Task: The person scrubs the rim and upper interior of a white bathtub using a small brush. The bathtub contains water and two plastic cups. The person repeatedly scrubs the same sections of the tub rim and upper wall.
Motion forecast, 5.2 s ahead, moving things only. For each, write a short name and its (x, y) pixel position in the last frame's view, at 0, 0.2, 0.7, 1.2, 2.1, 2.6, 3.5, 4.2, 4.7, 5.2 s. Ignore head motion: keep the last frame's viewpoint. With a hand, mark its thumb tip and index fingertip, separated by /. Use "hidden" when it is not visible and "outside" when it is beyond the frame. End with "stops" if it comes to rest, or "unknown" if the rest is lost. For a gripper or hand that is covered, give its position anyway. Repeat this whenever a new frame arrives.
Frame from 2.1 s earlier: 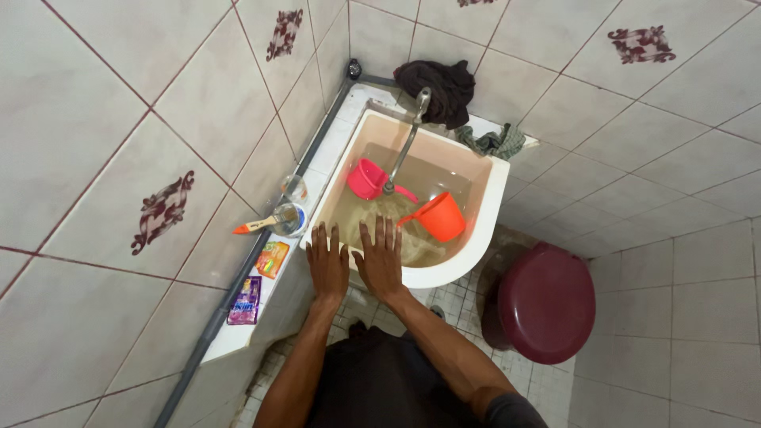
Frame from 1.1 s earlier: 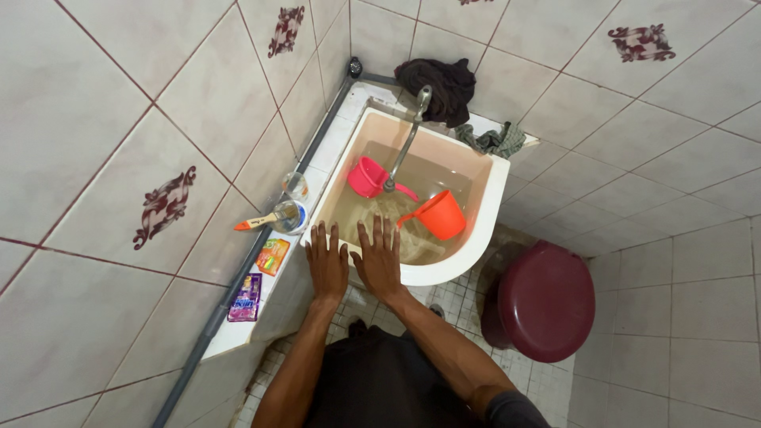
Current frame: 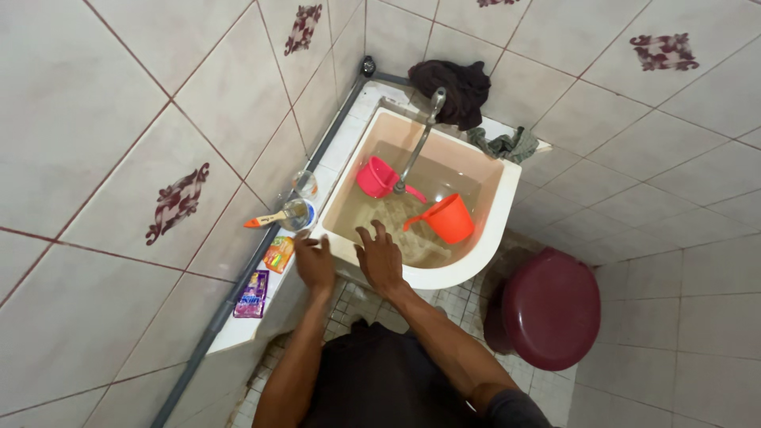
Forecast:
small paintbrush with orange-tipped handle: (272, 218) (272, 218) (272, 214) (298, 209) (382, 265) (361, 262) (329, 256) (323, 254) (322, 259) (307, 247)
left hand: (326, 238)/(308, 233) (286, 220)/(262, 234) (258, 210)/(265, 214) (307, 216)/(299, 206) (370, 286)/(359, 270) (354, 288)/(338, 272) (311, 277)/(307, 254) (301, 277)/(300, 254) stops
right hand: (357, 250)/(359, 231) (355, 252)/(362, 230) (355, 252)/(362, 231) (341, 244)/(347, 221) (382, 265)/(376, 262) (364, 269)/(362, 257) (333, 264)/(336, 255) (326, 261)/(330, 252) (329, 267)/(329, 257) (310, 254)/(312, 244)

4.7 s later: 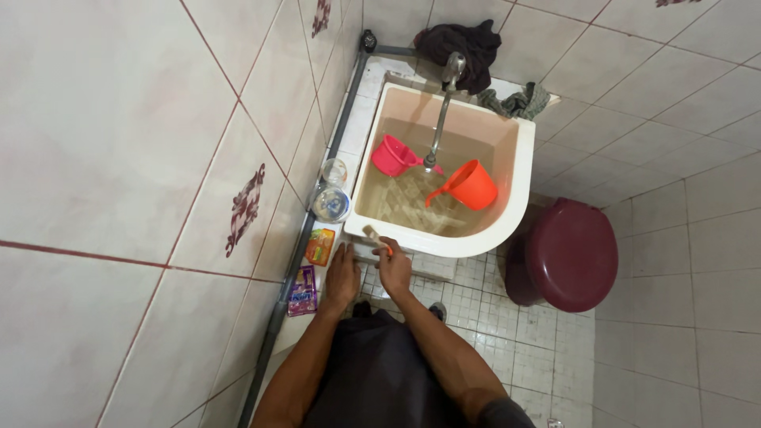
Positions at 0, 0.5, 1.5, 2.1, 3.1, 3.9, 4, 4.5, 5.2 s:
small paintbrush with orange-tipped handle: (378, 241) (362, 232) (360, 238) (388, 242) (381, 245) (381, 242) (381, 241) (383, 237) (359, 226)
right hand: (384, 248)/(380, 238) (362, 239)/(361, 229) (365, 246)/(361, 236) (391, 251)/(388, 241) (382, 254)/(379, 247) (378, 248)/(379, 240) (378, 248)/(377, 239) (385, 238)/(384, 235) (361, 228)/(359, 224)

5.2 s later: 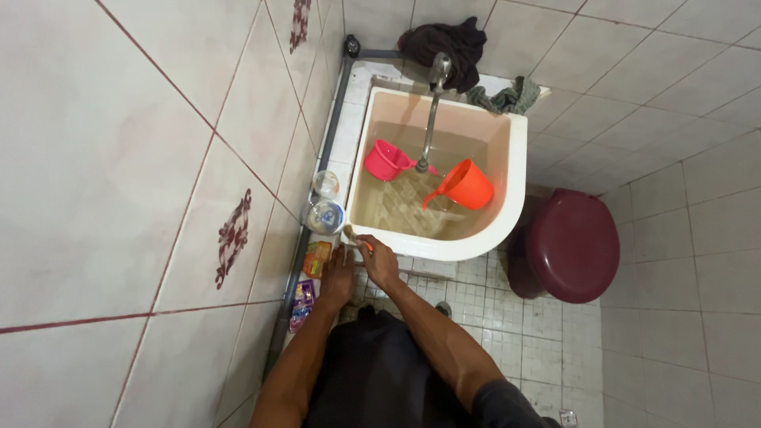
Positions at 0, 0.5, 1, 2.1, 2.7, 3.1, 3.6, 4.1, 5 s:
small paintbrush with orange-tipped handle: (358, 240) (370, 249) (398, 253) (387, 246) (420, 253) (420, 255) (383, 253) (412, 259) (413, 260)
left hand: (354, 271)/(350, 248) (359, 273)/(355, 250) (365, 273)/(364, 251) (364, 272)/(365, 251) (375, 273)/(375, 250) (374, 277)/(375, 253) (367, 277)/(369, 254) (375, 276)/(376, 255) (381, 278)/(380, 255)
right hand: (360, 243)/(358, 238) (376, 251)/(373, 247) (402, 254)/(401, 251) (393, 248)/(389, 247) (427, 255)/(422, 252) (422, 257)/(417, 253) (387, 257)/(384, 251) (418, 263)/(415, 258) (413, 263)/(408, 263)

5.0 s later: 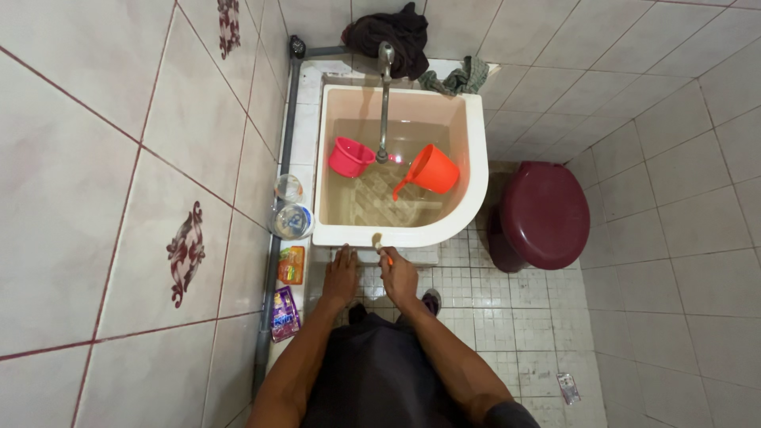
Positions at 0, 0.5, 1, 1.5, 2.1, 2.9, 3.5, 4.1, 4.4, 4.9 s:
small paintbrush with orange-tipped handle: (383, 250) (370, 242) (399, 243) (392, 243) (376, 244) (406, 248) (406, 254) (446, 253) (450, 253) (427, 257)
left hand: (357, 273)/(354, 251) (355, 272)/(354, 249) (358, 274)/(358, 248) (360, 271)/(358, 249) (352, 272)/(352, 251) (373, 273)/(371, 251) (384, 270)/(381, 251) (388, 273)/(389, 252) (396, 278)/(395, 255) (398, 283)/(397, 259)
right hand: (383, 253)/(379, 253) (373, 243)/(368, 243) (404, 245)/(397, 244) (392, 246)/(390, 246) (379, 247)/(375, 245) (407, 253)/(403, 251) (412, 257)/(405, 257) (453, 254)/(445, 255) (454, 258)/(450, 249) (426, 264)/(426, 254)

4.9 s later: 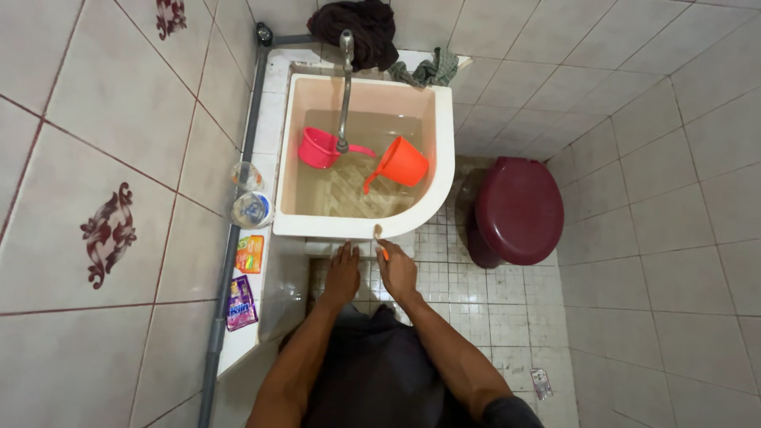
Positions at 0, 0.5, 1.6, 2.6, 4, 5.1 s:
small paintbrush with orange-tipped handle: (380, 243) (391, 241) (373, 241) (386, 244) (396, 245) (405, 231)
right hand: (379, 250)/(381, 240) (396, 247)/(395, 240) (376, 247)/(374, 237) (383, 250)/(384, 242) (395, 254)/(394, 246) (404, 238)/(405, 228)

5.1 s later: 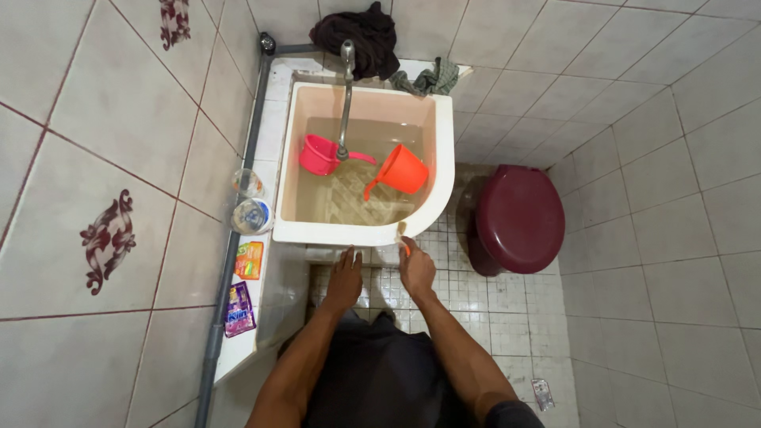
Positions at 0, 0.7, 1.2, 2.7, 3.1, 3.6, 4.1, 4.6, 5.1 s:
small paintbrush with orange-tipped handle: (403, 239) (391, 242) (416, 234) (396, 236) (372, 241) (402, 236) (422, 223) (400, 232) (416, 226)
left hand: (357, 275)/(358, 252) (357, 276)/(357, 253) (359, 275)/(358, 252) (346, 257)/(350, 233) (347, 257)/(351, 234) (366, 254)/(367, 232) (376, 253)/(375, 228) (381, 252)/(379, 227) (382, 250)/(381, 226)
right hand: (402, 246)/(403, 236) (395, 247)/(393, 240) (419, 241)/(418, 232) (395, 242)/(398, 236) (370, 245)/(372, 240) (406, 239)/(405, 234) (426, 230)/(425, 223) (399, 237)/(398, 230) (422, 228)/(419, 224)

